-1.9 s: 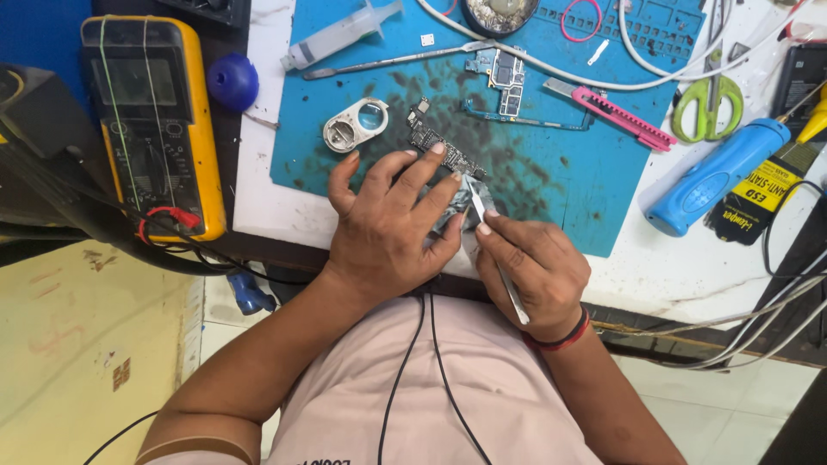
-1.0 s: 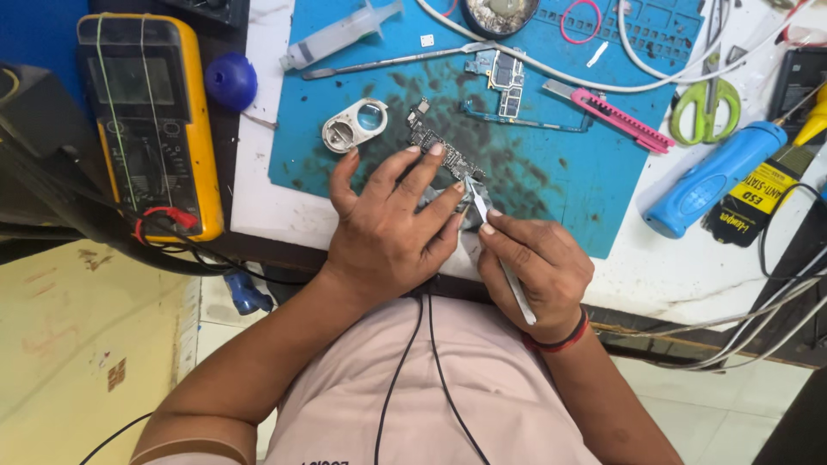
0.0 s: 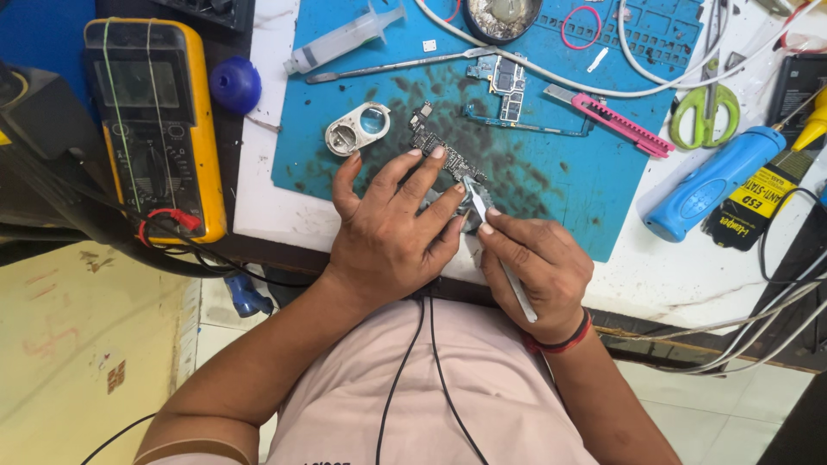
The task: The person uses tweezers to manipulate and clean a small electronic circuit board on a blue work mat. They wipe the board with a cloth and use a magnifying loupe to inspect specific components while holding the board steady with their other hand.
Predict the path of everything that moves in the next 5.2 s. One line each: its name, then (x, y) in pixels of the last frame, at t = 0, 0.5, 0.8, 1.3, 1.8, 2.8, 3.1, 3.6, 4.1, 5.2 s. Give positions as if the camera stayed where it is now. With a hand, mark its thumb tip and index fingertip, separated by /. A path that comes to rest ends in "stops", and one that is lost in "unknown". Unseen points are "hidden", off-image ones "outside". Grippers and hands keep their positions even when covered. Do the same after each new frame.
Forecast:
metal tweezers: (503, 258) (506, 257) (504, 260) (504, 261) (577, 263) (576, 249) (566, 244) (548, 234) stops
small dark circuit board: (446, 151) (447, 151) (445, 150) (443, 154) (437, 155) (444, 160) (451, 172) stops
stained light blue cloth: (464, 209) (466, 209) (464, 210) (464, 212) (442, 219) (329, 110) stops
left hand: (461, 219)/(459, 189) (461, 221)/(460, 191) (461, 221)/(459, 191) (458, 222)/(457, 192) (400, 218)/(426, 191) (443, 194)/(451, 154) (455, 192)/(465, 174) (441, 193)/(462, 176) stops
right hand: (486, 243)/(486, 224) (488, 245)/(489, 228) (490, 244)/(490, 227) (495, 246)/(497, 230) (552, 243)/(550, 234) (544, 208)/(548, 203) (528, 202)/(537, 189) (505, 198)/(514, 192) stops

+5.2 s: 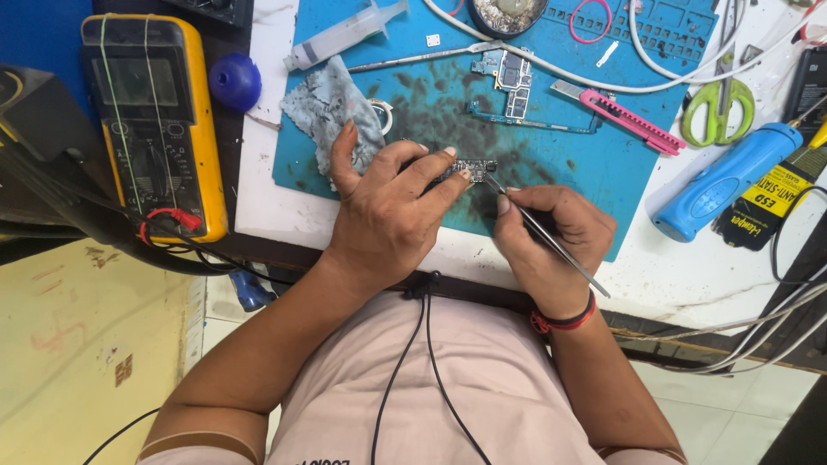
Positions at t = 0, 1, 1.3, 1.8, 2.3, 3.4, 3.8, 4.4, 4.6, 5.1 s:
left hand: (442, 194)/(464, 176) (444, 192)/(464, 177) (442, 191)/(465, 176) (442, 192)/(464, 176) (467, 199)/(467, 179) stops

